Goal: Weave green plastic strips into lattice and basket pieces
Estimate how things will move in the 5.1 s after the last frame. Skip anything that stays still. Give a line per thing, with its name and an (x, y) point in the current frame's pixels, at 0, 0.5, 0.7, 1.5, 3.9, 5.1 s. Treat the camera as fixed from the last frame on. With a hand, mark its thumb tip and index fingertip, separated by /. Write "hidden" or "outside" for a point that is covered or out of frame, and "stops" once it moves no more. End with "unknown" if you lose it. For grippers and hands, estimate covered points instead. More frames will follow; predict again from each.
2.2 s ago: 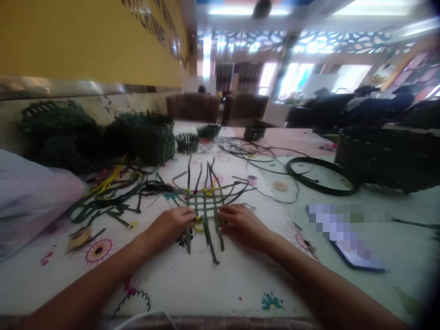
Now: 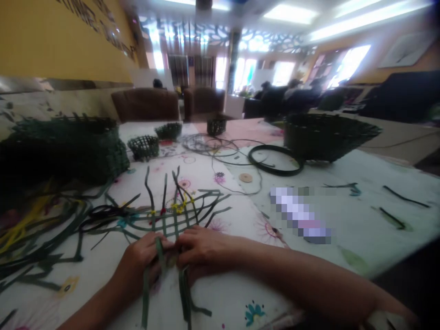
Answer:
left hand: (169, 252)/(174, 247) (171, 253)/(172, 251) (173, 251)/(170, 256) (176, 244)/(175, 247) (176, 237)/(176, 236) (177, 240)/(177, 242)
right hand: (184, 282)/(177, 268) (182, 261)/(172, 255) (178, 261)/(180, 252) (181, 243)/(182, 251) (186, 241)/(191, 243) (196, 245)/(196, 239)

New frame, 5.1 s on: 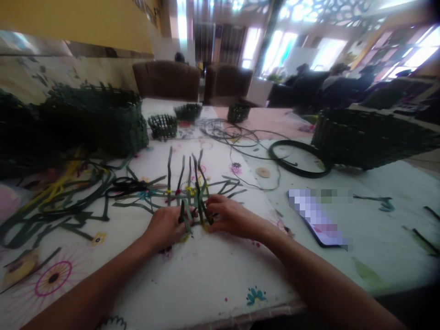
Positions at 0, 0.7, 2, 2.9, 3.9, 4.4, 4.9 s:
green woven strip lattice: (187, 204) (186, 202) (189, 208) (171, 203) (177, 212) stops
left hand: (190, 219)/(190, 221) (190, 218)/(189, 222) (167, 231)/(171, 228) (132, 219)/(133, 208) (176, 244)/(180, 237) (161, 244)/(170, 239) (160, 243)/(168, 244)
right hand: (209, 227)/(209, 222) (212, 214)/(219, 219) (211, 210)/(215, 214) (215, 219)/(220, 222) (185, 326)/(189, 270) (206, 234)/(188, 231) (184, 259)/(181, 244)

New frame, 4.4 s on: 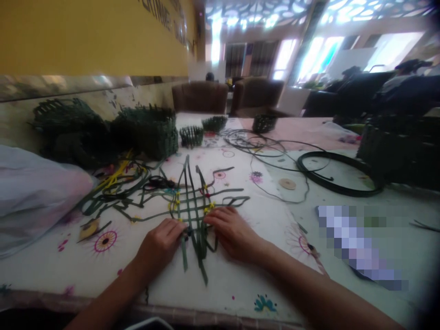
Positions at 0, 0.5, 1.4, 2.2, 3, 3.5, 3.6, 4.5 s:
left hand: (180, 232)/(187, 229) (180, 231)/(185, 234) (186, 222)/(180, 222) (182, 244)/(188, 241) (192, 222)/(190, 223) (196, 221)/(191, 228) (194, 226)/(191, 232) (197, 226)/(202, 227)
right hand: (219, 231)/(203, 225) (197, 249)/(196, 236) (199, 245)/(197, 238) (198, 244)/(203, 242) (203, 238)/(204, 239) (208, 239)/(207, 236) (211, 236)/(209, 238) (209, 226)/(211, 232)

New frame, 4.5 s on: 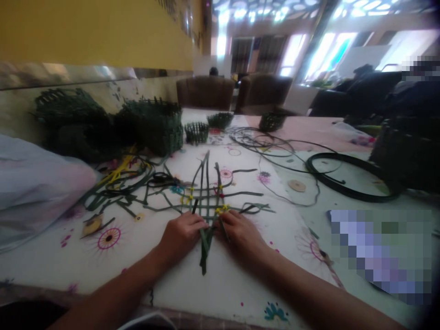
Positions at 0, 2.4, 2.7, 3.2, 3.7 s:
green woven strip lattice: (206, 203) (212, 194) (219, 198) stops
short yellow tie strip: hidden (112, 147) (156, 156) (234, 200) (257, 243)
left hand: (203, 226)/(208, 228) (106, 147)/(106, 146) (151, 166)/(151, 166) (223, 193)/(229, 188) (207, 211)/(220, 216)
right hand: (216, 227)/(217, 233) (244, 215)/(225, 207) (250, 206)/(241, 198) (247, 205)/(243, 210) (277, 234)/(276, 238)

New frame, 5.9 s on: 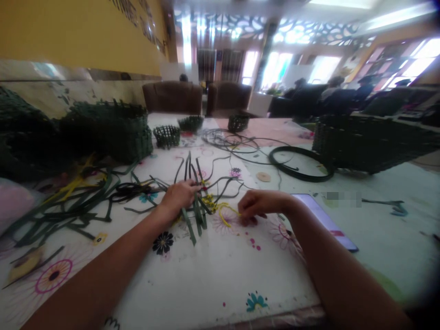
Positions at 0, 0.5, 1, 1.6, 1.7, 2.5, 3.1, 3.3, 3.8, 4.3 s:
short yellow tie strip: (223, 215) (224, 209) (227, 216) (230, 226) (231, 224) (221, 208) (219, 213) (220, 213) (219, 211) (219, 208)
right hand: (243, 220)/(247, 224) (246, 217)/(254, 219) (234, 213)/(242, 215) (220, 215)/(227, 218) (217, 212)/(224, 217) (215, 208)/(218, 212) (215, 209)/(221, 217) (218, 210)/(222, 216) (215, 210)/(220, 216) (213, 212)/(216, 218)

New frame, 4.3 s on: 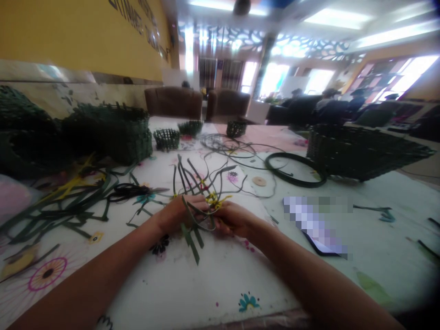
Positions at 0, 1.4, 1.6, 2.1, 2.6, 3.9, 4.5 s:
short yellow tie strip: (215, 210) (211, 207) (209, 208) (209, 201) (211, 209) (209, 203) (208, 212)
left hand: (205, 214)/(209, 215) (214, 210)/(214, 208) (214, 210)/(213, 208) (214, 217)/(211, 213) (212, 220)/(215, 219) (210, 208)/(209, 208) (208, 208)/(205, 211)
right hand: (210, 214)/(212, 219) (218, 216)/(226, 226) (213, 221)/(209, 225) (207, 209)/(210, 219) (215, 207)/(209, 205) (212, 219)/(216, 225) (212, 229)/(213, 238)

